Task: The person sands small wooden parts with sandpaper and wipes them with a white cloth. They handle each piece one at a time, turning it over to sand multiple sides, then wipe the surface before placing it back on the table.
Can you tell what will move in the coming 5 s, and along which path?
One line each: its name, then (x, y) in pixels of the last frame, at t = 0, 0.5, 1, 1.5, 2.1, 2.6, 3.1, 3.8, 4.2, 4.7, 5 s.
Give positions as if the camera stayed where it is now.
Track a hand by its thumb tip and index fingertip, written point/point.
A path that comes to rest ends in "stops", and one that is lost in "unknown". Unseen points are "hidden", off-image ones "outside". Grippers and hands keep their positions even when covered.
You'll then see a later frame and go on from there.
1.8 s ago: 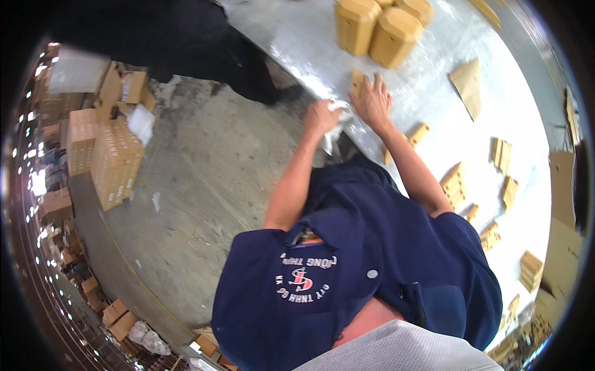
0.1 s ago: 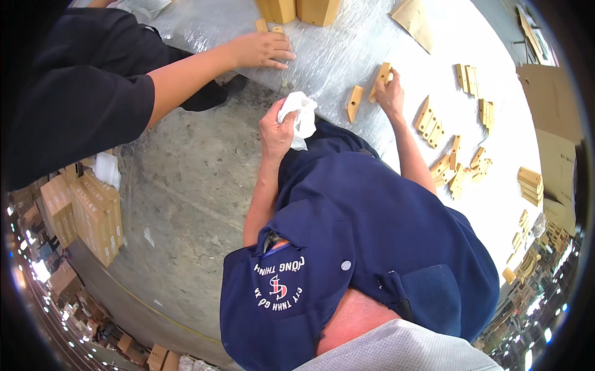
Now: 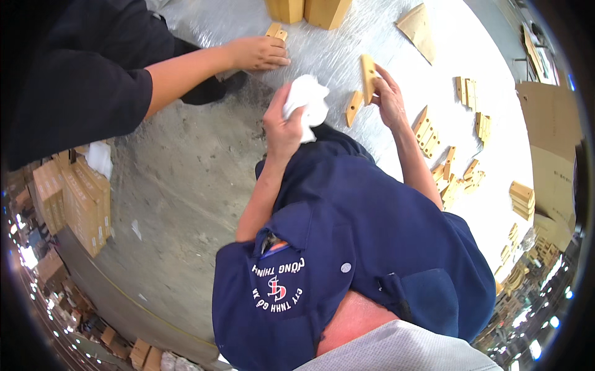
white cloth: (308, 104) (309, 40) (282, 60) (280, 90) (291, 83) (289, 55) (252, 94) (224, 143) (265, 111) (274, 146) (312, 116)
small wooden piece with holes: (281, 36) (281, 36) (281, 36) (281, 36) (281, 36) (281, 36) (281, 36) (202, 24) hidden hidden hidden
small wooden piece with holes: (272, 31) (272, 31) (272, 31) (272, 31) (272, 31) (272, 31) (272, 31) (200, 30) hidden hidden hidden
small wooden piece with holes: (368, 79) (321, 90) (309, 58) (277, 36) (277, 36) (277, 36) (277, 36) (217, 18) hidden hidden hidden
small wooden piece with holes: (353, 109) (353, 109) (353, 109) (347, 111) (317, 80) (312, 64) (306, 48) (240, 11) hidden hidden hidden
left hand: (305, 104)/(303, 85) (314, 38)/(308, 31) (276, 67)/(268, 60) (268, 93)/(269, 86) (286, 84)/(281, 76) (297, 56)/(288, 46) (233, 85)/(241, 81) (214, 142)/(220, 137) (257, 104)/(261, 103) (289, 96)/(304, 105) (337, 121)/(335, 111)
right hand: (373, 79)/(371, 70) (335, 74)/(319, 64) (307, 44)/(310, 47) (349, 98)/(354, 82) (319, 84)/(325, 70) (305, 71)/(294, 78) (294, 57)/(310, 45) (223, 34)/(235, 13) (255, 111)/(251, 82) (387, 88)/(376, 92) (365, 116)/(359, 104)

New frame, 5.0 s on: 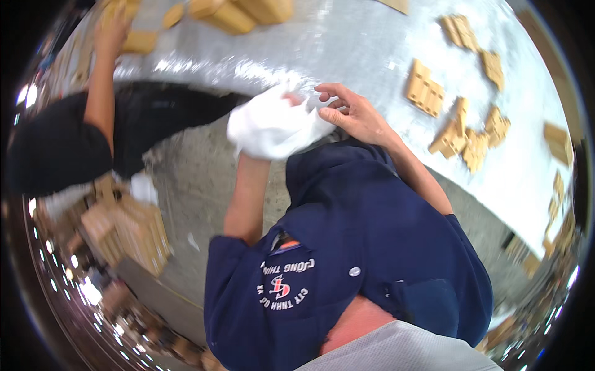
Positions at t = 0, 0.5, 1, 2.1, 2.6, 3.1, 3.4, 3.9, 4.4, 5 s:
white cloth: (277, 123) (401, 173) (401, 150) (388, 104) (367, 96) (387, 130) (400, 112) (392, 119) stops
tan sandpaper sheet: (394, 5) (394, 5) (394, 5) (394, 5) (394, 5) (394, 5) (394, 5) (394, 5) outside (404, 45)
small wooden piece with holes: (415, 80) (415, 80) (415, 80) (415, 80) (415, 74) (416, 68) (431, 62) (445, 77) (398, 61) hidden
left hand: (300, 120)/(294, 112) (378, 176)/(394, 175) (402, 139)/(403, 138) (400, 117)/(404, 110) (358, 101)/(368, 93) (384, 130)/(396, 120) (398, 133)/(397, 124) (400, 71)/(397, 54) (374, 9)/outside (402, 82)/(411, 65)
right hand: (326, 104)/(321, 93) (357, 116)/(342, 120) (415, 92)/(417, 85) (389, 121)/(384, 82) (373, 58)/(370, 56) (412, 83)/(413, 68) (434, 67)/(430, 57) (453, 67)/(430, 60) (403, 55)/(389, 53) (399, 60)/(387, 52)

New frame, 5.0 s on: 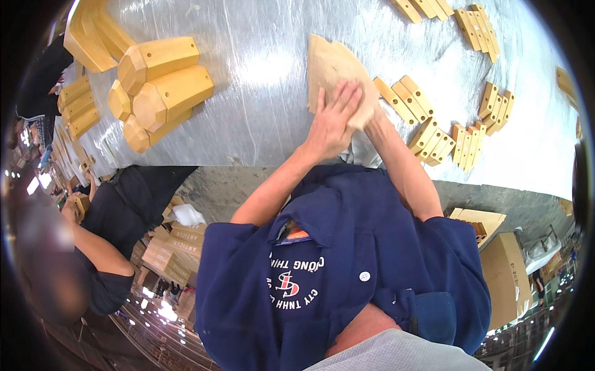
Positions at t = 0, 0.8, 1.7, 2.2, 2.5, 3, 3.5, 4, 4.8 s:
tan sandpaper sheet: (338, 76) (308, 36) (287, 23) (289, 98) (299, 40) (263, 90) (279, 101) (302, 102) (297, 55)
small wooden piece with holes: hidden hidden (327, 89) (323, 100) (322, 113) (321, 138) (322, 139) (329, 125) (329, 127)
left hand: (355, 114)/(360, 88) (351, 73)/(348, 48) (298, 46)/(302, 41) (304, 112)/(300, 91) (331, 62)/(325, 40) (268, 95)/(280, 88) (284, 110)/(296, 110) (309, 116)/(311, 104) (313, 80)/(311, 67)
right hand: (351, 71)/(336, 65) (349, 68)/(335, 65) (335, 66)/(330, 61) (344, 65)/(327, 74) (340, 74)/(325, 80) (333, 84)/(328, 95) (337, 96)/(330, 75) (346, 84)/(332, 80) (332, 95)/(331, 77)

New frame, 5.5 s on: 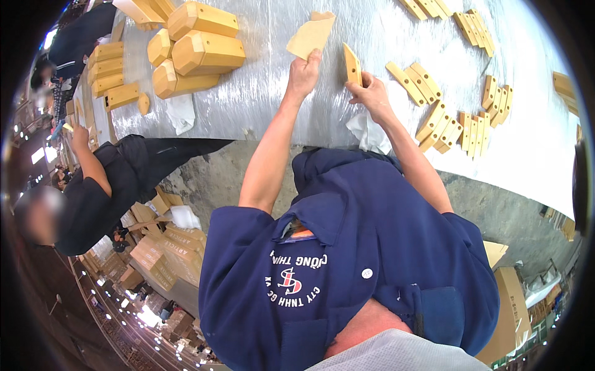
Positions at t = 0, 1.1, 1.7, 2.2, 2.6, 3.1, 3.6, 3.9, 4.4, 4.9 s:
tan sandpaper sheet: (311, 35) (207, 99) (206, 131) (262, 69) (264, 52) (411, 37) (247, 20) (305, 65) (360, 27) (395, 50)
small wooden piece with holes: (351, 66) (299, 70) (255, 103) stops
small wooden piece with holes: (405, 83) (405, 83) (405, 83) (416, 53) (418, 37) (393, 56) (355, 88) (366, 51) hidden hidden
left hand: (323, 55)/(325, 49) (216, 117)/(205, 107) (207, 155)/(197, 141) (247, 93)/(239, 77) (264, 74)/(262, 58) (404, 86)/(411, 59) (234, 36)/(238, 14) (326, 92)/(321, 59) (380, 78)/(382, 54) (398, 93)/(397, 58)
right hand: (349, 84)/(351, 75) (310, 79)/(316, 65) (348, 74)/(351, 58) (410, 66)/(422, 59) (417, 28)/(416, 21) (406, 44)/(389, 34) (373, 63)/(350, 56) (384, 42)/(357, 40) (385, 54)/(363, 47) (404, 53)/(386, 44)

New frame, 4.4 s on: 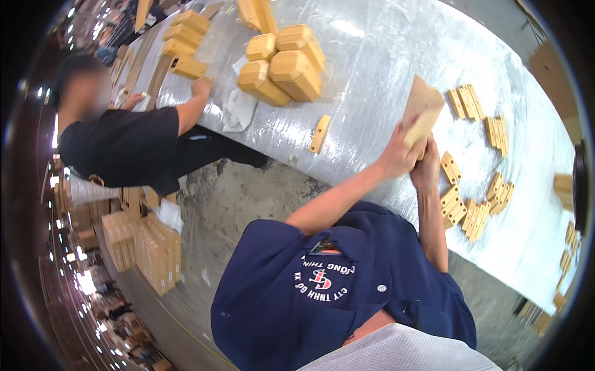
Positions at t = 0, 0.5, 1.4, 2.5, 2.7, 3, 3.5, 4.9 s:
white cloth: (429, 143) (429, 143) (429, 143) (429, 143) (429, 143) (429, 143) (429, 143) (377, 155)
tan sandpaper sheet: (421, 109) (441, 132) (413, 84) (217, 149) (218, 148) (229, 140) (259, 132) (375, 84)
small wooden piece with holes: hidden hidden (411, 140) (339, 133) (331, 135) (326, 133) stops
small wooden piece with holes: (448, 171) (448, 171) (448, 171) (448, 171) (448, 171) (448, 171) (448, 171) (460, 146)
left hand: (422, 151)/(429, 134) (433, 164)/(439, 139) (416, 139)/(423, 117) (210, 168)/(204, 155) (210, 168)/(205, 156) (220, 160)/(213, 147) (229, 147)/(228, 130) (378, 176)/(384, 167)
right hand: (429, 135)/(415, 125) (442, 138)/(431, 128) (420, 117)/(408, 108) (341, 123)/(334, 131) (329, 131)/(333, 140) (324, 127)/(334, 127) (392, 136)/(405, 122) (464, 139)/(458, 134)

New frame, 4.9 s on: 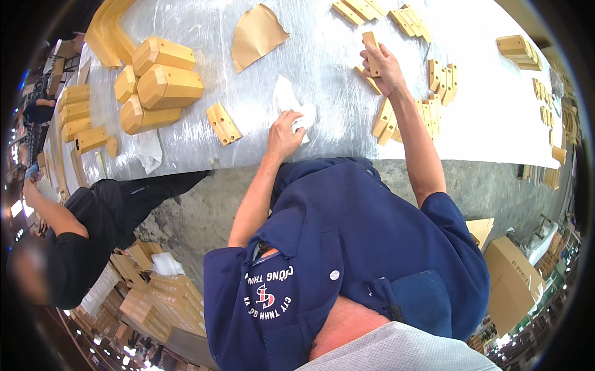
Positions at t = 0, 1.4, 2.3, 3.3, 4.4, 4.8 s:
white cloth: (293, 107) (297, 50) (288, 85) (233, 181) (269, 87) (277, 89)
small wooden piece with holes: (228, 122) (228, 122) (228, 122) (227, 120) (197, 97) (217, 84)
small wooden piece with holes: (372, 54) (319, 50) (303, 93) (283, 71) stops
left hand: (300, 129)/(301, 117) (281, 46)/(261, 28) (270, 41)/(273, 42) (205, 209)/(204, 186) (226, 104)/(223, 91) (252, 111)/(236, 101)
right hand: (372, 45)/(364, 43) (325, 35)/(305, 29) (302, 70)/(289, 80) (234, 122)/(227, 98) (236, 115)/(229, 108) (246, 103)/(247, 102)

